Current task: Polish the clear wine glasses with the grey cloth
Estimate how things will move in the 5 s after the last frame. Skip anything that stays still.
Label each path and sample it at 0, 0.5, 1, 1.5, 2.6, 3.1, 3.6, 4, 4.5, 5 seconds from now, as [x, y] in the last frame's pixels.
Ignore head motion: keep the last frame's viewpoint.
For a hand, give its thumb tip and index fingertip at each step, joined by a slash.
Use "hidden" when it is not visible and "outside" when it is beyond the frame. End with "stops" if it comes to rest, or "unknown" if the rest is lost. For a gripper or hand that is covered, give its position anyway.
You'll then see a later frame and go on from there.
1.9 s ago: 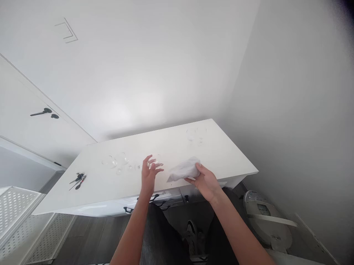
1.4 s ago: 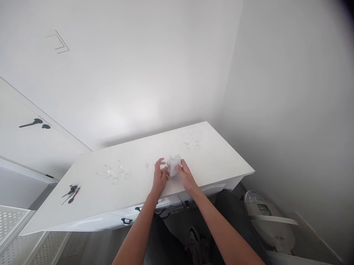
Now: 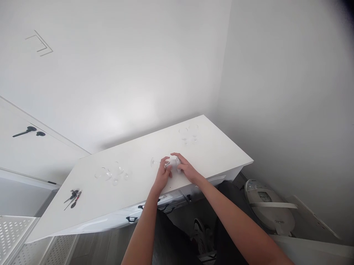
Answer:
grey cloth: [174, 162] [175, 162] [176, 163] [177, 162] [177, 163] [187, 159] [180, 156] [170, 151] [173, 157] [160, 157]
clear wine glass: [165, 163] [165, 163] [166, 163] [165, 162] [165, 163] [175, 158] [173, 162] [169, 158] [170, 161] [159, 162]
left hand: [170, 164]/[169, 159] [169, 164]/[169, 159] [171, 165]/[170, 159] [169, 165]/[169, 158] [169, 165]/[169, 158] [166, 165]/[167, 155] [171, 167]/[172, 170] [169, 167]/[167, 175] [169, 169]/[167, 176] [164, 168]/[165, 171]
right hand: [178, 168]/[171, 155] [178, 167]/[173, 156] [180, 167]/[175, 157] [180, 165]/[178, 155] [175, 166]/[176, 158] [181, 160]/[186, 155] [176, 158]/[178, 153] [169, 165]/[165, 163] [173, 146]/[169, 150] [157, 171]/[150, 167]

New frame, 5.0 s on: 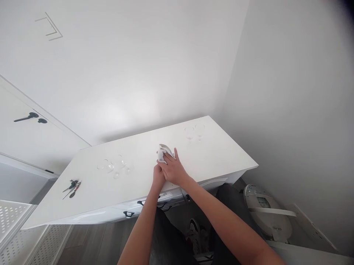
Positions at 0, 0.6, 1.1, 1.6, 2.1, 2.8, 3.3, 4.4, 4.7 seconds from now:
grey cloth: [164, 153] [173, 154] [165, 159] [172, 161] [171, 165] [173, 170] [172, 168] [173, 163] [174, 166]
clear wine glass: [163, 158] [170, 158] [161, 157] [163, 160] [165, 159] [163, 163] [162, 161] stops
left hand: [168, 164]/[168, 168] [170, 165]/[170, 172] [166, 161]/[167, 167] [169, 164]/[173, 168] [168, 162]/[167, 167] [161, 160]/[168, 159] [158, 158]/[167, 159] stops
right hand: [161, 167]/[154, 163] [174, 144]/[167, 145] [167, 157]/[166, 152] [170, 163]/[169, 156] [170, 165]/[168, 156] [170, 164]/[172, 163] [169, 162]/[167, 166] [168, 167]/[171, 163] [170, 162]/[173, 162]

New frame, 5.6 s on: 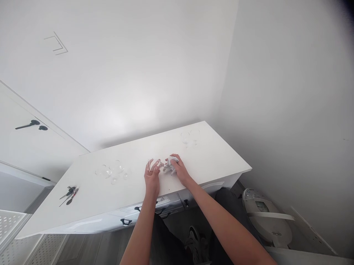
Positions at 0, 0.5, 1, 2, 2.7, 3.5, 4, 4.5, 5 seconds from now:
grey cloth: [170, 166] [180, 159] [177, 163] [180, 175] [191, 174] [202, 159] [206, 163] [205, 163] [190, 183]
clear wine glass: [159, 166] [164, 164] [164, 166] [170, 169] [176, 162] [201, 147] stops
left hand: [157, 165]/[152, 159] [164, 165]/[160, 162] [162, 166]/[160, 163] [176, 175]/[170, 163] [182, 162]/[176, 156] [174, 167]/[173, 168] [168, 170]/[169, 170] [134, 175]/[133, 177] [125, 171]/[120, 171]
right hand: [172, 160]/[171, 157] [180, 162]/[180, 158] [179, 159]/[175, 158] [177, 163]/[177, 167] [190, 174]/[186, 172] [201, 165]/[198, 158] [204, 164]/[202, 158] [204, 163]/[201, 161] [197, 168]/[193, 164]

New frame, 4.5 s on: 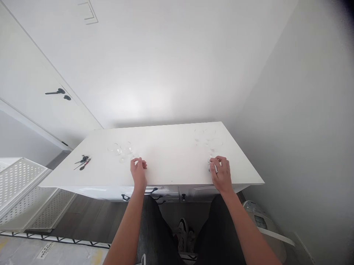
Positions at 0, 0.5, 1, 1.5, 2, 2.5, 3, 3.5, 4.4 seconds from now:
grey cloth: [214, 165] [194, 180] [190, 177] [187, 184] [176, 191] [188, 182] [180, 173] [181, 181] [183, 178]
clear wine glass: [131, 150] [128, 151] [138, 155] [172, 177] [157, 170] [157, 164] [162, 165] [166, 167] [171, 167]
left hand: [141, 159]/[140, 161] [133, 153]/[128, 153] [147, 153]/[142, 152] [182, 180]/[177, 171] [171, 171]/[164, 164] [164, 169]/[156, 160] [172, 170]/[172, 161] [172, 173]/[174, 164] [179, 169]/[178, 161]
right hand: [213, 164]/[210, 162] [206, 167]/[201, 162] [199, 173]/[197, 171] [193, 165]/[189, 165] [188, 180]/[183, 171] [196, 171]/[194, 169] [179, 187]/[184, 164] [181, 189]/[188, 159] [187, 182]/[184, 156]

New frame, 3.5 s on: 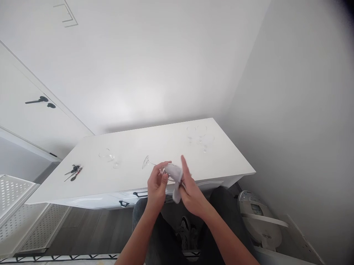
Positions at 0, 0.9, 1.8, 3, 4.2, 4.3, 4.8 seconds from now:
grey cloth: [175, 179] [178, 176] [182, 173] [165, 179] [168, 184] [171, 185] [166, 191]
clear wine glass: [159, 167] [165, 166] [164, 164] [174, 184] [169, 184] [166, 183] [160, 178]
left hand: [166, 172]/[168, 163] [173, 168]/[171, 160] [171, 165]/[171, 160] [169, 189]/[171, 185] [164, 188]/[164, 191] [164, 188]/[164, 195] [163, 182]/[166, 197]
right hand: [177, 187]/[181, 157] [182, 179]/[177, 155] [184, 175]/[182, 155] [173, 179]/[166, 181] [162, 171]/[159, 179] [167, 162]/[159, 171] unknown

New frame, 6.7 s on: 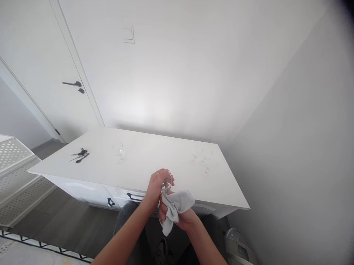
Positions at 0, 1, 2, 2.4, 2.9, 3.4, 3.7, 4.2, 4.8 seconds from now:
grey cloth: [175, 207] [172, 191] [186, 201] [187, 200] [177, 194] [170, 200] [173, 212] [175, 199] [194, 182]
clear wine glass: [166, 184] [159, 186] [166, 195] [169, 189] [165, 189] [160, 187] [161, 181] [176, 177] [196, 167]
left hand: [168, 169]/[170, 178] [161, 182]/[156, 175] [161, 202]/[164, 181] [167, 183]/[168, 176] [169, 183]/[167, 178] [160, 177]/[163, 177] [166, 176]/[161, 172] [183, 174]/[178, 170] [170, 164]/[169, 168]
right hand: [169, 189]/[165, 205] [179, 180]/[173, 180] [186, 191]/[182, 191] [189, 192]/[186, 192] [175, 191]/[173, 183] [175, 189]/[168, 190] [170, 209]/[168, 212] [179, 204]/[171, 186] [195, 189]/[193, 176]

